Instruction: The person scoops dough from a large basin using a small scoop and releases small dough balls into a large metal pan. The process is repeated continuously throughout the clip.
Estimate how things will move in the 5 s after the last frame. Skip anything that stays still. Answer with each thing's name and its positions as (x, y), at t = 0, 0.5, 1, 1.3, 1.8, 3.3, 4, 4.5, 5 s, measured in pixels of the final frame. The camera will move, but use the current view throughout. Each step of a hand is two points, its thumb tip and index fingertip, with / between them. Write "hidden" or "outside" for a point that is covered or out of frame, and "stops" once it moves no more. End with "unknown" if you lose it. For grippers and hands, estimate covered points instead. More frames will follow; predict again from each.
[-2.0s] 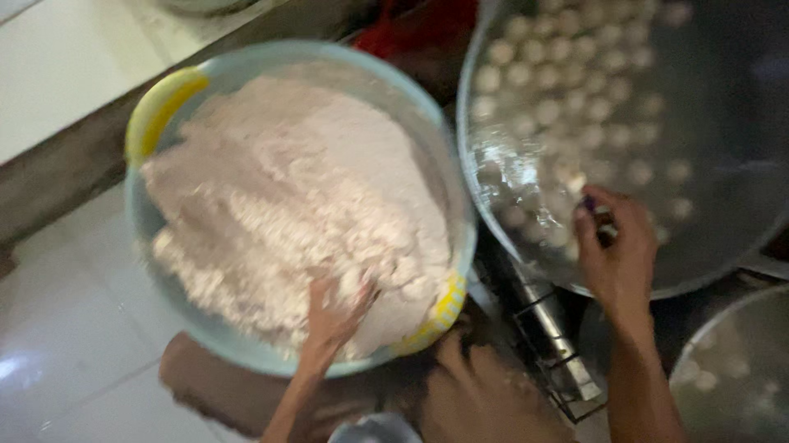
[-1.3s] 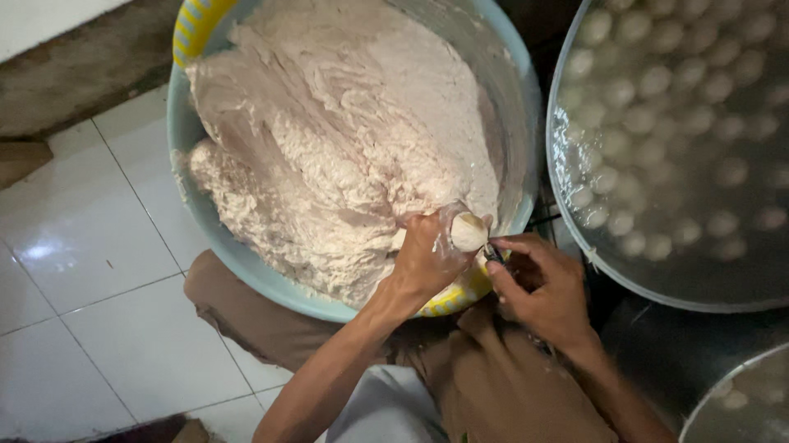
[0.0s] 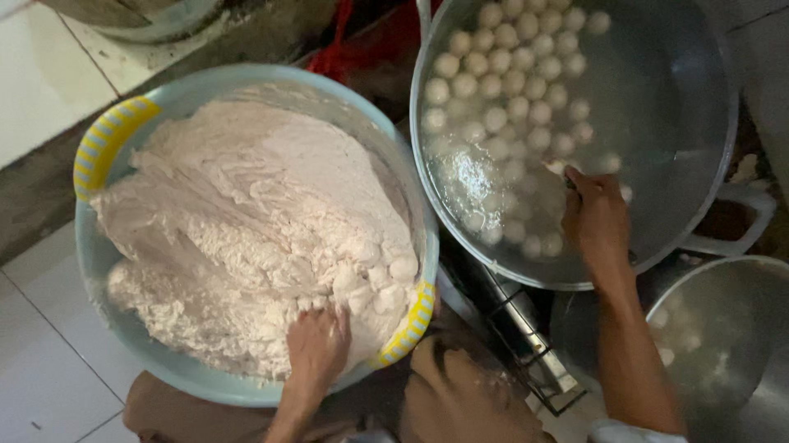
small metal scoop with black handle: (571, 183) (445, 284) (423, 315) (432, 328) (475, 268) (434, 334) (566, 187) (435, 276) (425, 323)
small dough ball: hidden hidden (383, 284) (385, 291) (452, 240) hidden hidden hidden hidden
small dough ball: hidden hidden hidden hidden hidden (386, 295) (549, 171) hidden hidden
left hand: (344, 305)/(335, 313) (370, 300)/(372, 275) (385, 297)/(386, 276) (388, 306)/(381, 284) (356, 296)/(348, 275) (385, 304)/(377, 292) (358, 301)/(349, 297) (378, 282)/(378, 290) (383, 294)/(381, 279)
right hand: (571, 192)/(570, 170) (442, 288)/(441, 262) (411, 307)/(408, 291) (413, 307)/(408, 306) (485, 258)/(474, 256) (412, 316)/(406, 313) (561, 190)/(563, 179) (429, 287)/(434, 260) (410, 306)/(405, 296)

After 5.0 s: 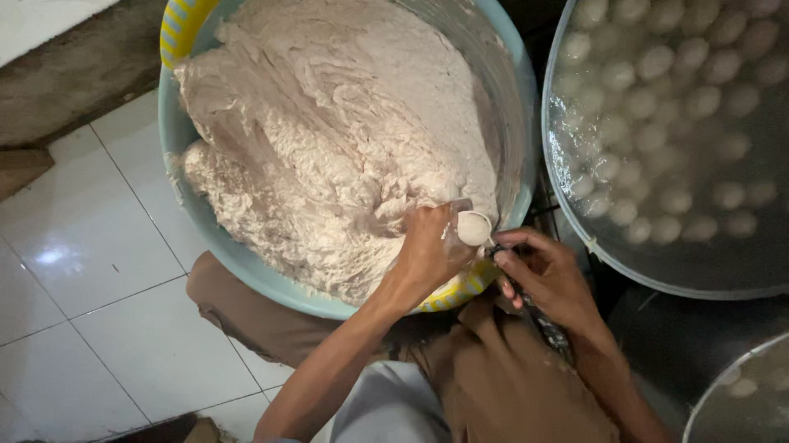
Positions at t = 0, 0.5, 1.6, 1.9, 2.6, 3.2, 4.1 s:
small metal scoop with black handle: (512, 281) (551, 273) (496, 254) (515, 285) (719, 162) (529, 241) (515, 298)
small dough ball: (472, 228) (513, 221) hidden hidden hidden hidden hidden
small dough ball: hidden hidden (466, 229) (473, 234) (703, 131) hidden hidden
small dough ball: hidden hidden hidden hidden hidden (460, 224) (465, 249)
left hand: (476, 240)/(476, 224) (438, 247)/(430, 226) (481, 227)/(472, 224) (469, 246)/(466, 224) (419, 247)/(408, 240) (470, 234)/(469, 226) (452, 249)/(441, 231)
right hand: (500, 260)/(494, 247) (546, 249)/(532, 242) (489, 264)/(491, 241) (499, 263)/(491, 254) (708, 162)/(711, 149) (520, 250)/(535, 225) (498, 273)/(488, 266)

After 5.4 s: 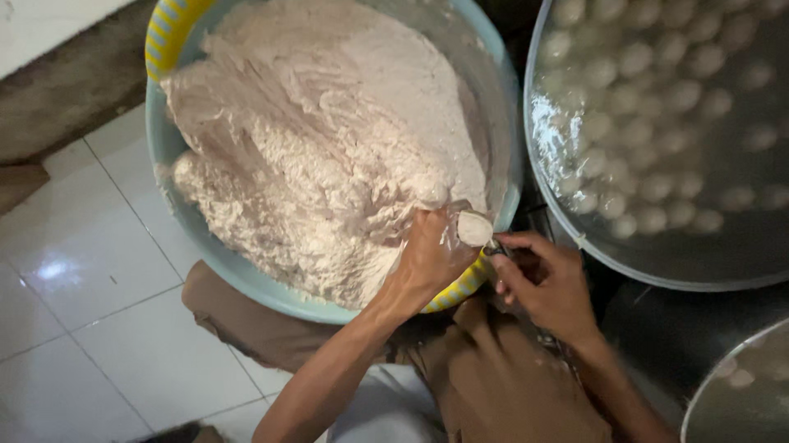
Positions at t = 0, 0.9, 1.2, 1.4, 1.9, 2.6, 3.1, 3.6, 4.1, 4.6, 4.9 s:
small metal scoop with black handle: (504, 265) (677, 187) (737, 132) (743, 136) (502, 253) (515, 297) (710, 172) (567, 224) (515, 278) (513, 285) (636, 151)
small dough ball: (473, 229) (661, 151) (716, 104) hidden hidden hidden hidden hidden hidden hidden hidden
small dough ball: hidden hidden hidden hidden (463, 226) (465, 246) (692, 138) hidden hidden hidden hidden
small dough ball: hidden hidden hidden hidden hidden hidden hidden hidden (473, 227) (464, 233) (617, 115)
left hand: (477, 234)/(481, 220) (422, 251)/(416, 241) (424, 250)/(416, 251) (428, 255)/(419, 242) (477, 233)/(474, 217) (462, 251)/(450, 239) (428, 246)/(424, 241) (452, 224)/(461, 212) (479, 235)/(479, 222) (451, 244)/(435, 219) (422, 249)/(410, 251)
right hand: (497, 261)/(494, 242) (681, 187)/(667, 183) (725, 146)/(740, 128) (741, 141)/(748, 129) (497, 260)/(506, 233) (492, 272)/(483, 266) (704, 172)/(703, 158) (557, 240)/(570, 206) (498, 260)/(493, 243) (497, 261)/(487, 256) (631, 152)/(628, 137)

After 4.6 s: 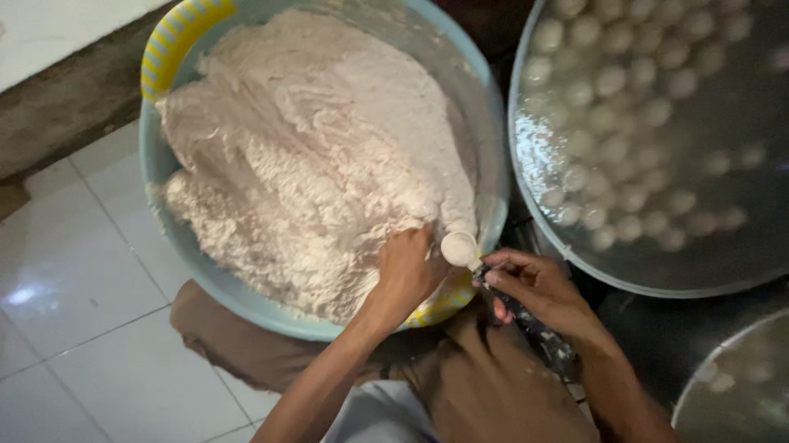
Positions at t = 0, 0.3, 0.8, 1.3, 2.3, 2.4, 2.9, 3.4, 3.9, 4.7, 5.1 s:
small metal scoop with black handle: (507, 300) (622, 171) (626, 161) (488, 264) (557, 257) (624, 213) (714, 160) (519, 253) (509, 290) (729, 166) (750, 141)
small dough ball: (459, 249) (604, 137) hidden hidden hidden hidden hidden hidden hidden hidden hidden
small dough ball: hidden hidden hidden (460, 242) (527, 216) (606, 177) hidden hidden hidden hidden hidden
small dough ball: hidden hidden hidden hidden hidden hidden hidden (465, 233) (468, 237) (717, 129) hidden
left hand: (446, 259)/(431, 235) (417, 264)/(406, 266) (428, 256)/(434, 232) (472, 240)/(469, 232) (432, 252)/(428, 239) (423, 262)/(417, 244) (427, 270)/(420, 260) (480, 242)/(478, 226) (468, 247)/(461, 230) (351, 148)/(342, 133) (445, 213)/(430, 216)
right hand: (491, 277)/(481, 271) (618, 172)/(615, 157) (615, 175)/(623, 144) (486, 278)/(490, 255) (561, 253)/(548, 245) (627, 214)/(612, 205) (714, 172)/(724, 140) (513, 262)/(521, 234) (498, 264)/(488, 260) (728, 168)/(718, 158) (751, 146)/(757, 129)

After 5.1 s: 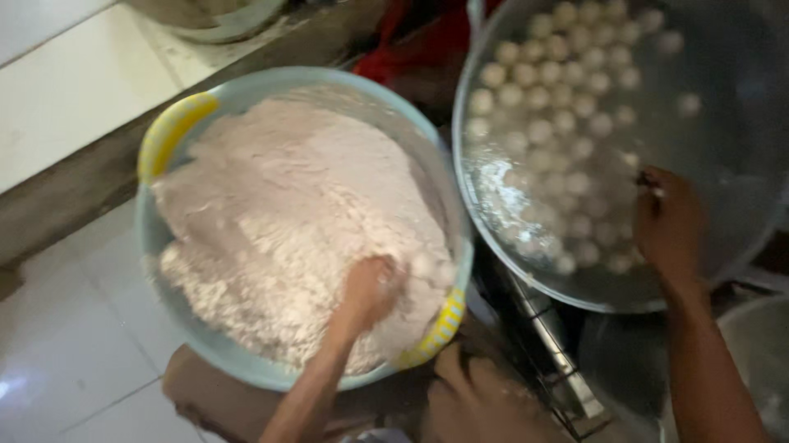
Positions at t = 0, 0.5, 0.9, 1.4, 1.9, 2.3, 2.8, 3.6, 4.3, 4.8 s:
small metal scoop with black handle: (644, 180) (438, 294) (451, 309) (467, 335) (630, 178) (450, 286) (468, 324) (629, 184) (448, 279) (455, 314)
small dough ball: hidden (395, 289) (414, 281) (417, 292) hidden hidden hidden hidden hidden hidden
small dough ball: hidden hidden hidden hidden hidden (412, 272) (425, 279) (606, 169) hidden hidden
small dough ball: hidden hidden hidden hidden hidden hidden hidden hidden (389, 275) (412, 279)
left hand: (406, 267)/(394, 271) (408, 283)/(407, 284) (418, 288)/(417, 266) (403, 289)/(391, 266) (401, 287)/(397, 276) (427, 275)/(423, 270) (426, 296)/(418, 279) (369, 208)/(363, 218) (403, 275)/(401, 270) (419, 288)/(411, 273)
right hand: (645, 184)/(646, 170) (436, 306)/(438, 280) (443, 308)/(440, 293) (450, 308)/(441, 309) (622, 182)/(632, 164) (449, 295)/(452, 270) (450, 309)/(443, 299) (629, 195)/(635, 176) (443, 291)/(443, 263) (441, 305)/(436, 291)

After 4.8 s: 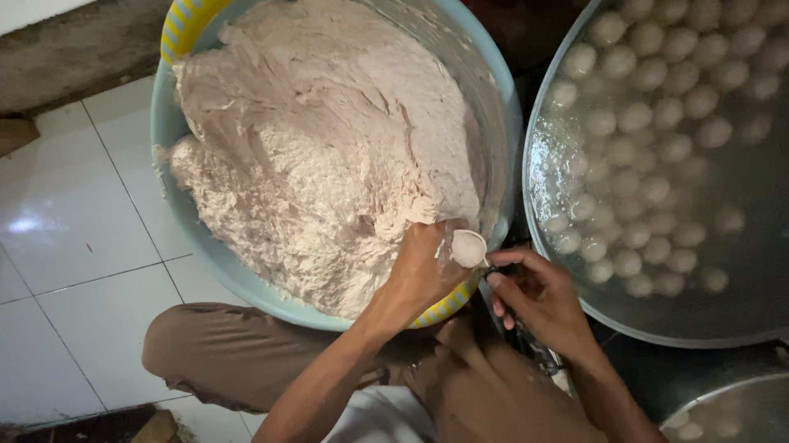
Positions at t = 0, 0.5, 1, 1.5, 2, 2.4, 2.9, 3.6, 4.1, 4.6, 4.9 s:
small metal scoop with black handle: (504, 295) (546, 301) (739, 208) (532, 264) (513, 303) (513, 321) (732, 220) (553, 273) (519, 308) (590, 271) (777, 209)
small dough ball: (467, 247) (506, 244) hidden hidden hidden hidden hidden hidden hidden hidden hidden
small dough ball: hidden hidden hidden (466, 242) (483, 253) (468, 272) (720, 182) hidden hidden hidden hidden
small dough ball: hidden hidden hidden hidden hidden hidden hidden (474, 244) (486, 255) (570, 231) (749, 182)
left hand: (477, 260)/(472, 242) (444, 247)/(433, 229) (438, 253)/(431, 234) (476, 257)/(476, 238) (488, 262)/(485, 244) (452, 266)/(446, 254) (431, 250)/(418, 251) (486, 258)/(482, 245) (490, 267)/(483, 240) (431, 261)/(437, 250) (446, 263)/(436, 243)
right hand: (492, 282)/(488, 265) (540, 273)/(525, 264) (734, 215)/(751, 197) (525, 274)/(538, 245) (506, 286)/(499, 273) (497, 298)/(485, 294) (731, 218)/(726, 207) (542, 279)/(558, 255) (505, 286)/(502, 274) (595, 265)/(584, 255) (777, 209)/(782, 194)

